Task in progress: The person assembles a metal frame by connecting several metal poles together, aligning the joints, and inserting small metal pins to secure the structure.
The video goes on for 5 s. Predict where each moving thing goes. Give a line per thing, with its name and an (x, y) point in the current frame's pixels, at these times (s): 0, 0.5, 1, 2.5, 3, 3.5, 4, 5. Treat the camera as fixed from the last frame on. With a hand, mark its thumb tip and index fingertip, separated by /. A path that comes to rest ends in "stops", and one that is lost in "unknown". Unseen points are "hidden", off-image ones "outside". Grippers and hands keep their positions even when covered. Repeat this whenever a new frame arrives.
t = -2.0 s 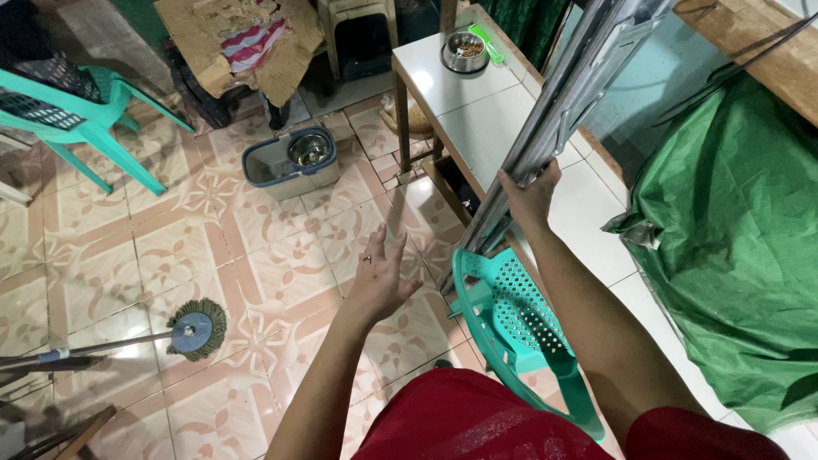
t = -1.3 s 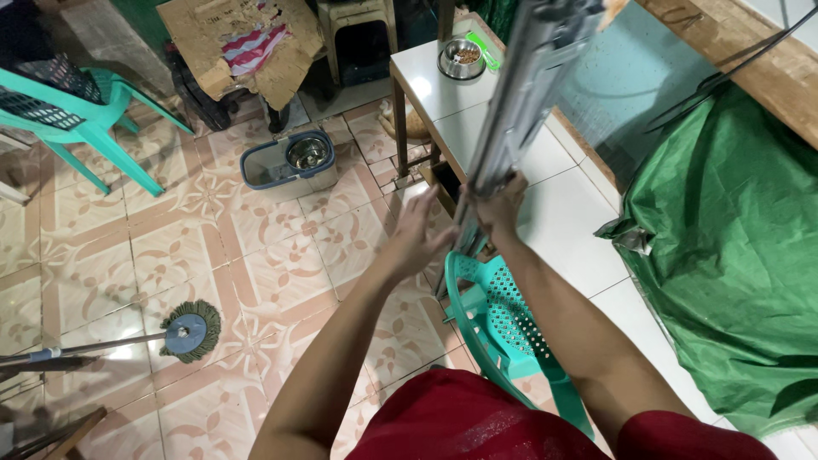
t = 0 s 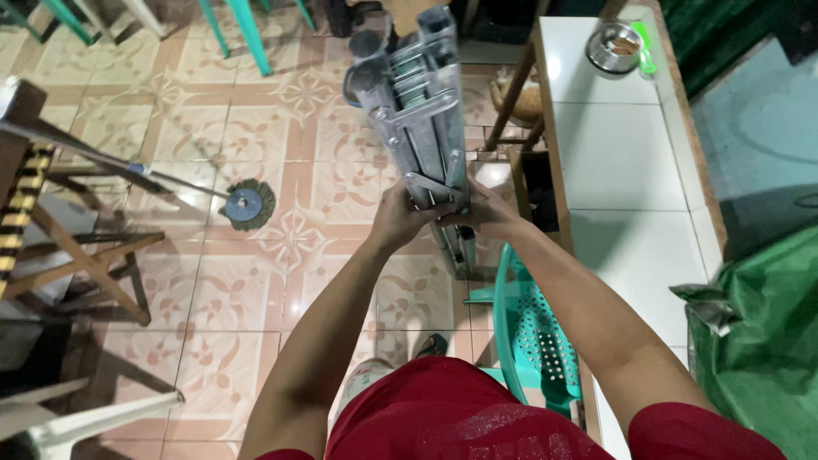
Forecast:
folding metal drying rack frame: (428, 160) (378, 196) (298, 276) outside outside outside outside outside
left hand: (449, 207)/(438, 187) (399, 254)/(365, 224) (339, 327)/(291, 317) outside outside outside outside outside
right hand: (442, 226)/(442, 175) (385, 267)/(371, 237) (333, 328)/(309, 304) outside outside outside outside (261, 427)/(212, 415)

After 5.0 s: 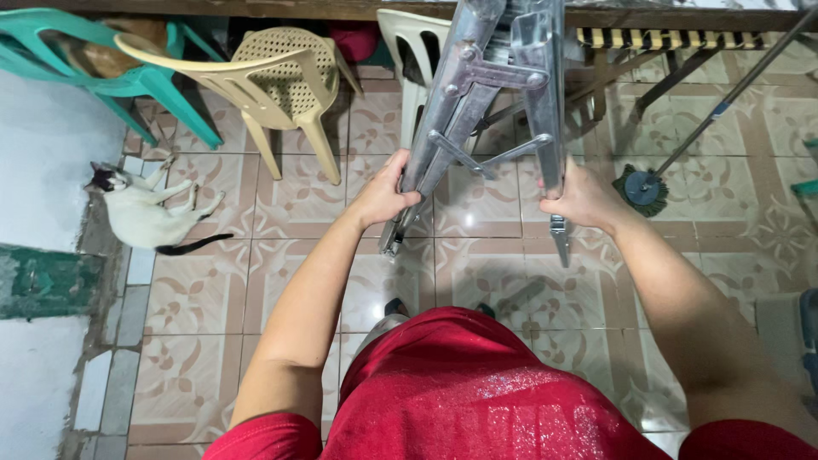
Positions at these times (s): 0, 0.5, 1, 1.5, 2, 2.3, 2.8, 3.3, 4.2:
folding metal drying rack frame: (479, 128) (513, 102) (561, 90) (550, 91) (465, 124) (431, 132) (446, 117) (452, 108) (470, 106)
left hand: (417, 197)/(416, 160) (426, 193)/(424, 155) (424, 185)/(423, 147) (478, 138)/(405, 56) (378, 102)/(327, 84) (344, 93)/(286, 83) (364, 99)/(317, 76) (372, 101)/(331, 76) (405, 123)/(371, 4)
right hand: (542, 204)/(547, 166) (638, 187)/(655, 150) (753, 144)/(760, 109) (672, 170)/(669, 112) (568, 213)/(567, 156) (543, 223)/(536, 161) (558, 238)/(548, 150) (565, 236)/(556, 149) (570, 215)/(555, 122)

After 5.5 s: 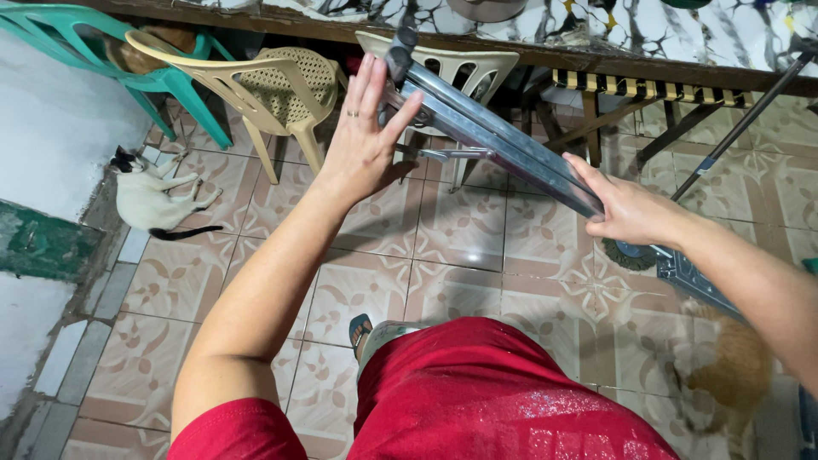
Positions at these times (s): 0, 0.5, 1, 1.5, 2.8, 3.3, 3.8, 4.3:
folding metal drying rack frame: (479, 132) (465, 142) (457, 158) (491, 188) (423, 222) (450, 221) (379, 203) (370, 215)
left hand: (390, 132)/(424, 92) (394, 164)/(375, 114) (401, 181)/(385, 142) (445, 206)/(439, 176) (371, 243)/(367, 221) (373, 234)/(375, 207) (242, 222)/(248, 240) (231, 192)/(250, 193)
right hand: (587, 230)/(570, 153) (576, 237)/(562, 172) (530, 230)/(531, 161) (413, 194)/(396, 154) (440, 222)/(439, 209) (397, 221)/(396, 207) (416, 224)/(409, 196) (440, 240)/(445, 208)

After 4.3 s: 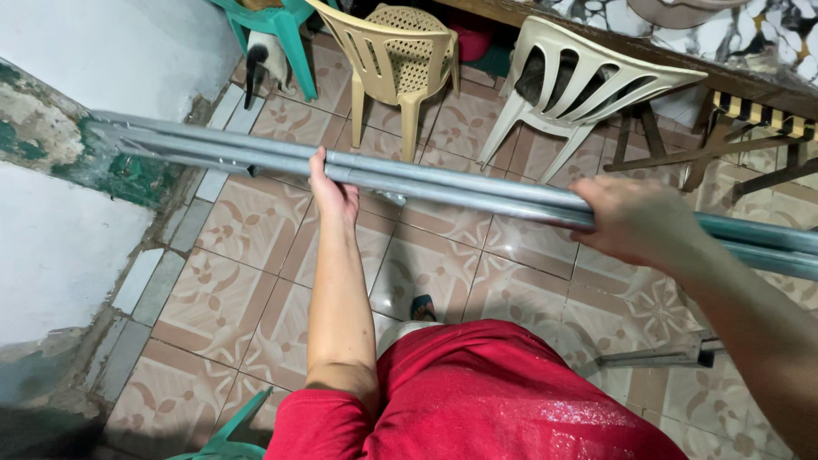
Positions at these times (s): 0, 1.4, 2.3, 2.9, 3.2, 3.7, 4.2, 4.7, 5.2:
folding metal drying rack frame: (473, 194) (475, 97) (539, 61) (486, 75) (509, 48) (537, 28) (304, 44) outside (434, 2)
left hand: (317, 150)/(332, 153) (470, 119)/(449, 91) (445, 196)/(428, 182) (299, 96)/(285, 98) (323, 94)/(305, 95) (373, 121)/(341, 109) (301, 85)/(246, 69) (272, 117)/(240, 119) unknown
right hand: (564, 233)/(576, 199) (520, 148)/(522, 67) (655, 125)/(674, 35) (647, 163)/(658, 78) (660, 126)/(692, 20) outside outside (481, 29)/outside (463, 32)/outside

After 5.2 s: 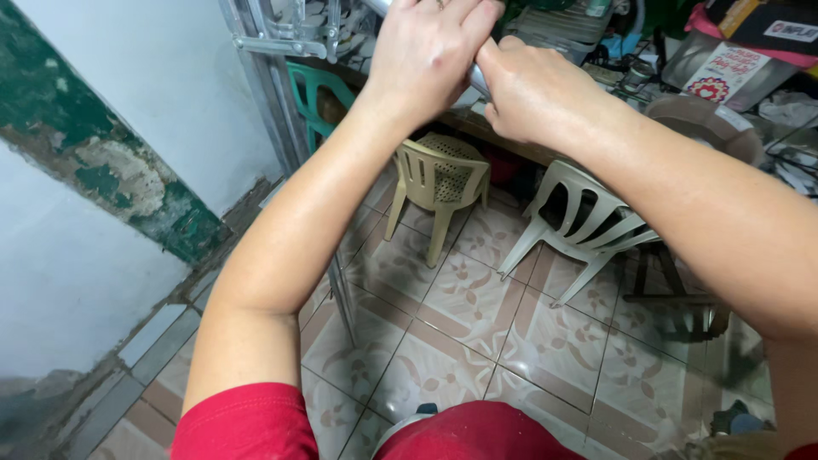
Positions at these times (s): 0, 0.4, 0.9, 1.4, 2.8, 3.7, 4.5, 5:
folding metal drying rack frame: (476, 83) (539, 104) (526, 130) (513, 159) (639, 196) (628, 241) (625, 272) (630, 280)
right hand: (492, 105)/(490, 52) (569, 211)/(612, 94) (646, 252)/(661, 234) (701, 258)/(719, 246) (758, 252)/(783, 231) (765, 314)/(791, 295) (757, 409)/(777, 398) (710, 395)/(724, 381)

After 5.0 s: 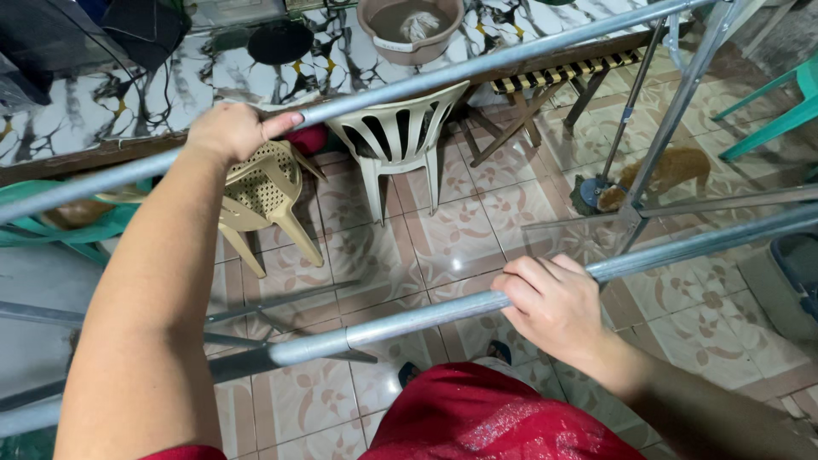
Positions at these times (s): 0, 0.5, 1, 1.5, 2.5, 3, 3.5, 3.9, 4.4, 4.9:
folding metal drying rack frame: (415, 236) (374, 254) (282, 301) (253, 314) (245, 325) (241, 313) (215, 314) (226, 301) (206, 315) (208, 296)
left hand: (300, 119)/(251, 138) (303, 129)/(255, 148) (249, 207)/(217, 173) (49, 443)/(17, 424) (94, 429)/outside (146, 362)/(139, 360) (138, 345)/(141, 352) (123, 337)/(132, 340) (81, 359)/(90, 358) (102, 335)/(101, 342)
right hand: (505, 299)/(502, 286) (406, 246)/(393, 198) (308, 181)/(317, 157) (361, 178)/(378, 155) (106, 232)/(89, 216) (80, 270)/(74, 240) (84, 408)/(88, 394) (91, 428)/(90, 413) (99, 432)/(87, 421) (85, 405)/(81, 369)

